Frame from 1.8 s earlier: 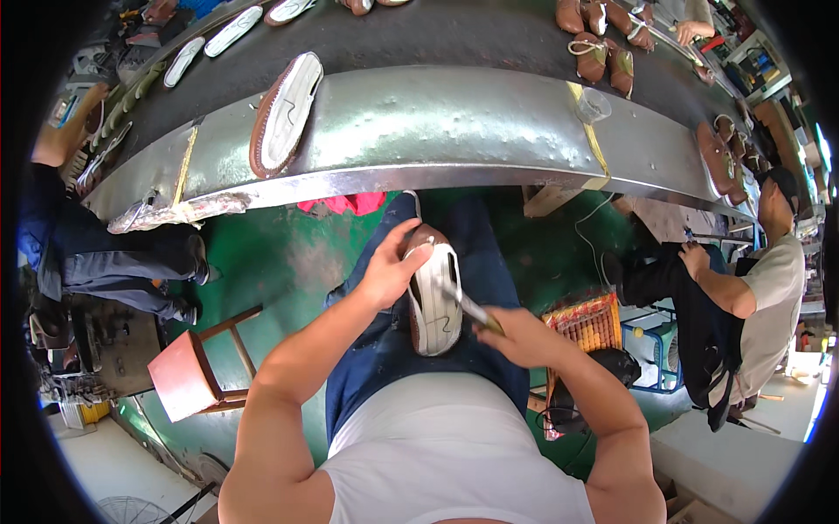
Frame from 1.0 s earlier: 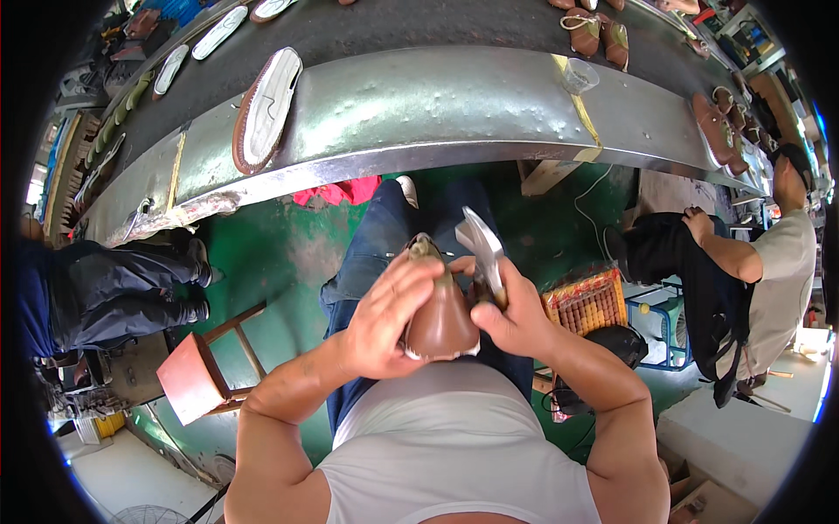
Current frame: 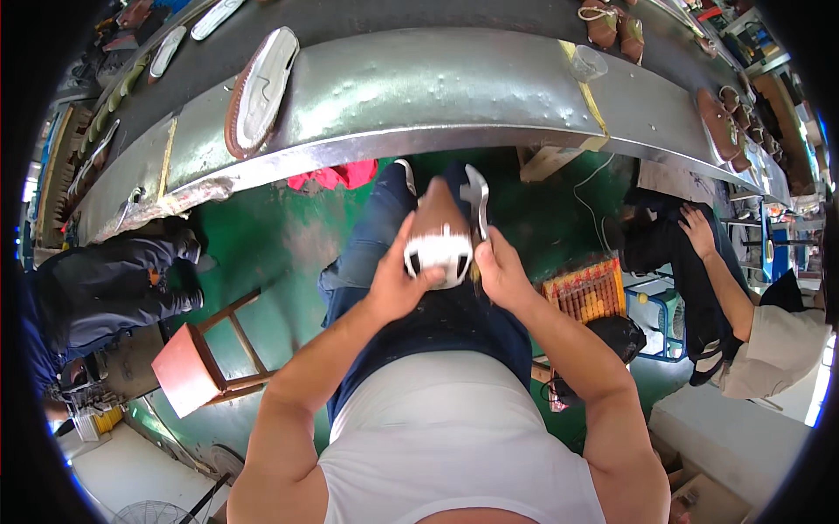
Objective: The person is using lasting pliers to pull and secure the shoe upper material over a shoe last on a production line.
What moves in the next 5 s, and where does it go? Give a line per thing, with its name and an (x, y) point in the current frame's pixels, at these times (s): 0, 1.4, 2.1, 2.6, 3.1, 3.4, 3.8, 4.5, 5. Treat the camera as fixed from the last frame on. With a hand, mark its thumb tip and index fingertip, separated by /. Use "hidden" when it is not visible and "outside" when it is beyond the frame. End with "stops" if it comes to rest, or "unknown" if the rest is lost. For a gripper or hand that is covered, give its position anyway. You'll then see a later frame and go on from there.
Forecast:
metal lasting pliers: (480, 216) (461, 290) (475, 265) (470, 240) (476, 266) (521, 245) (488, 278) (463, 274) (474, 273)
brown leather shoe on a last: (439, 238) (448, 269) (451, 259) (449, 260) (452, 258) (427, 229) (436, 273) (440, 275) (444, 271)
left hand: (439, 273)/(416, 220) (415, 262)/(426, 259) (435, 275)/(430, 244) (451, 283)/(453, 245) (440, 315)/(421, 252) (435, 232)/(409, 181) (443, 266)/(440, 253) (419, 258)/(434, 245) (435, 267)/(422, 235)
right hand: (471, 245)/(470, 235) (488, 308)/(489, 298) (496, 283)/(492, 267) (478, 252)/(490, 251) (485, 286)/(494, 282) (509, 273)/(509, 268) (497, 304)/(494, 290) (477, 295)/(485, 290) (474, 293)/(481, 296)

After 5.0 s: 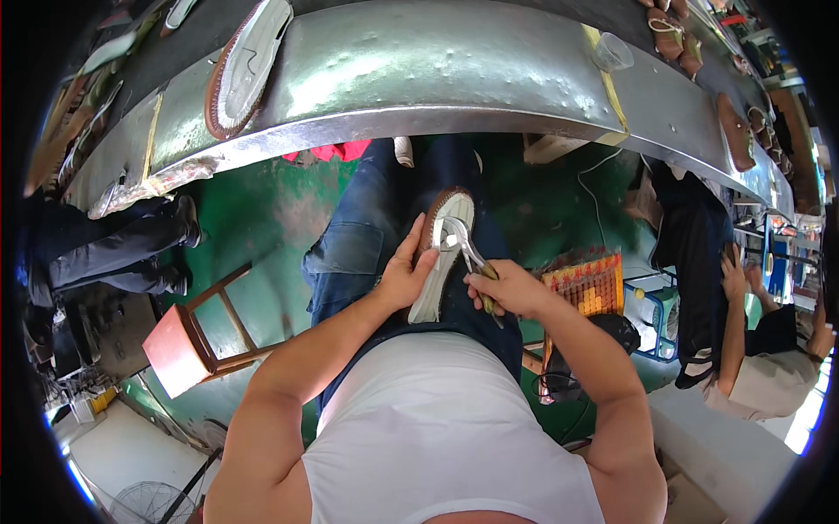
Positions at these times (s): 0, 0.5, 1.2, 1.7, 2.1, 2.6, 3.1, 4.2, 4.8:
metal lasting pliers: (472, 261) (483, 229) (451, 278) (530, 58) (514, 57) (521, 96) (527, 143) (435, 221) (455, 262)
brown leather shoe on a last: (440, 257) (445, 257) (444, 254) (388, 11) outside hidden hidden outside outside
brown leather shoe on a last: (248, 69) (248, 69) (248, 69) (248, 69) (239, 71) (229, 73) (404, 254) stops
left hand: (431, 252)/(418, 217) (441, 257)/(452, 226) (430, 287)/(413, 237) (361, 24)/(361, 13) outside (254, 9)/(248, 39) (412, 226)/(387, 170) (402, 201)/(397, 177) (401, 208)/(391, 178)
right hand: (471, 283)/(478, 285) (486, 237)/(482, 260) (464, 294)/(478, 289) (539, 79)/(558, 62) (525, 74)/(546, 56) (542, 71)/(563, 56) (526, 163)/(517, 170) (438, 242)/(450, 242) (469, 281)/(471, 271)

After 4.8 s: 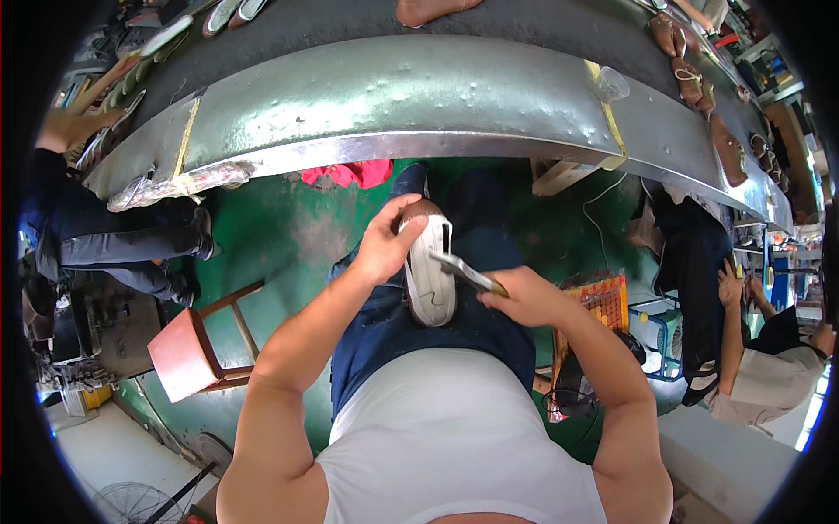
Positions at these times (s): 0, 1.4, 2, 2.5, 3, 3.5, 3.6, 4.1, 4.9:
metal lasting pliers: (472, 275) (477, 287) (476, 281) (467, 288) (486, 266) (491, 249) (504, 251) (486, 263) (509, 272)
brown leather shoe on a last: (429, 263) (461, 274) (464, 273) (459, 267) (462, 269) (465, 267) (459, 268) (441, 263) (437, 271)
left hand: (424, 225)/(414, 198) (452, 304)/(443, 258) (448, 308)/(439, 254) (427, 253)/(431, 253) (448, 270)/(449, 241) (455, 304)/(444, 259) (449, 301)/(423, 260) (388, 284)/(400, 244) (392, 292)/(402, 259)
right hand: (485, 293)/(487, 284) (507, 303)/(502, 276) (502, 299)/(501, 288) (479, 307)/(485, 295) (501, 287)/(508, 276) (498, 268)/(508, 269) (506, 273)/(516, 277) (510, 280)/(506, 260) (529, 292)/(524, 280)

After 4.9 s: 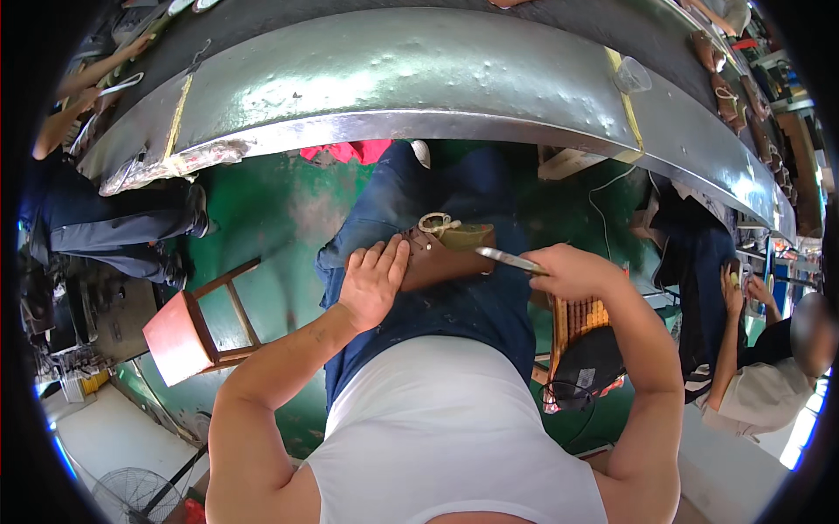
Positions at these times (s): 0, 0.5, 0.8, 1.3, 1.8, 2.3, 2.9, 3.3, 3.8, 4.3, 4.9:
metal lasting pliers: (514, 262) (476, 242) (509, 249) (490, 246) (550, 249) (521, 272) (487, 278) (490, 271) (480, 278) (492, 264) (488, 231)
brown leather shoe on a last: (439, 257) (443, 256) (444, 255) (444, 256) (444, 237) (456, 260) (463, 262) (466, 259) (455, 257) (462, 256) (466, 255)
left hand: (392, 277)/(403, 244) (392, 276)/(404, 241) (393, 276)/(404, 242) (393, 277)/(408, 243) (421, 249)/(422, 210) (466, 268)/(454, 225) (443, 261)/(439, 262) (455, 265)/(447, 269) (444, 256)/(434, 227) (453, 263)/(437, 225) (459, 263)/(466, 229)
right hand: (534, 284)/(529, 271) (512, 263)/(515, 253) (530, 274)/(538, 269) (513, 272)/(521, 271) (541, 261)/(540, 268) (522, 303)/(526, 300) (493, 302)/(489, 302) (511, 300)/(517, 292) (486, 303)/(490, 291) (491, 284)/(497, 292) (495, 237)/(494, 255)

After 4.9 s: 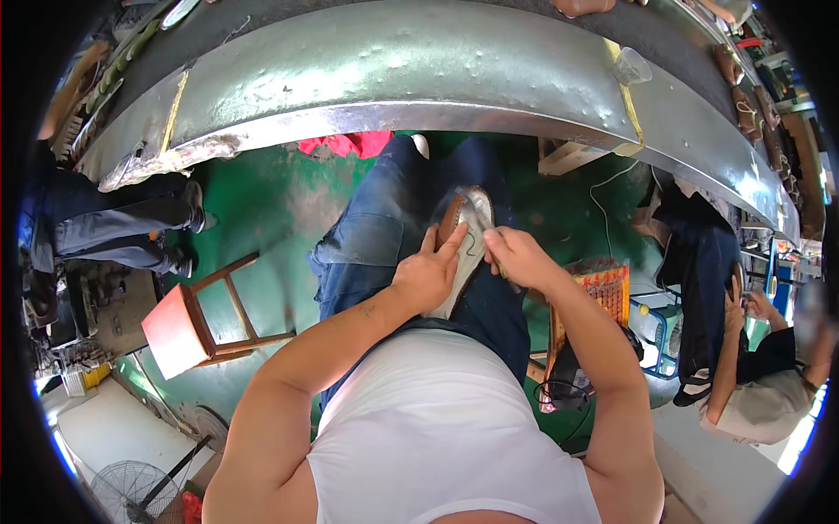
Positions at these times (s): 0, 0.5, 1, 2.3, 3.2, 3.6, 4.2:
metal lasting pliers: (482, 225) (474, 230) (475, 272) (552, 77) (551, 93) (551, 73) (498, 254)
brown leather shoe on a last: (459, 250) (457, 249) (455, 247) outside outside stops
brown leather shoe on a last: hidden hidden hidden outside outside outside (443, 259)
left hand: (452, 258)/(460, 223) (454, 260)/(424, 221) (449, 279)/(428, 226) outside outside outside (442, 207)/(438, 173)
right hand: (489, 232)/(489, 250) (480, 241)/(494, 254) (479, 287)/(494, 289) (559, 94)/(580, 79) (565, 114)/(583, 90) (562, 92)/(581, 78) (492, 291)/(493, 285)

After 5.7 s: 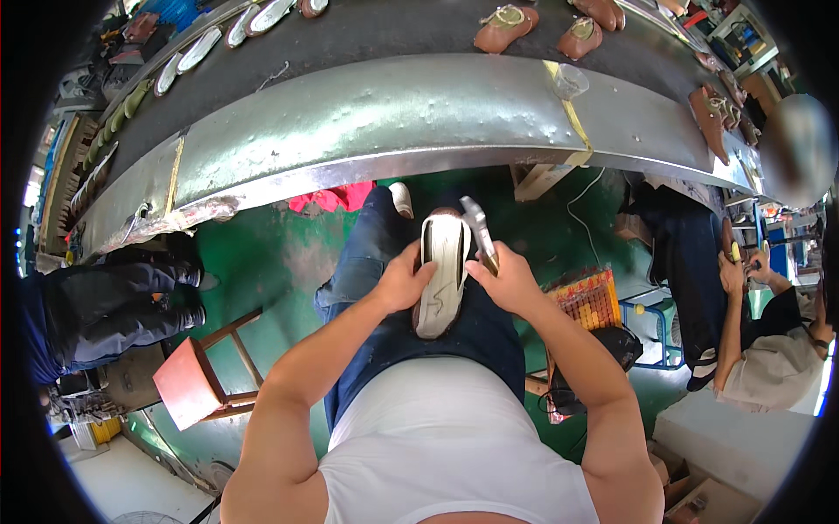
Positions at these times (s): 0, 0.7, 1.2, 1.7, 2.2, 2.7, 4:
metal lasting pliers: (481, 236) (496, 267) (459, 296) (460, 264) (483, 253) (458, 267) (470, 288)
left hand: (434, 266)/(429, 235) (438, 313)/(421, 264) (413, 270)/(422, 270) (423, 273)/(417, 253) (436, 283)/(441, 251) (433, 310)/(409, 264) (417, 284)/(423, 283)
right hand: (466, 268)/(478, 262) (498, 287)/(503, 285) (480, 312)/(483, 304) (485, 281)/(483, 261) (491, 275)/(500, 271) (466, 283)/(475, 283) (489, 313)/(497, 306)

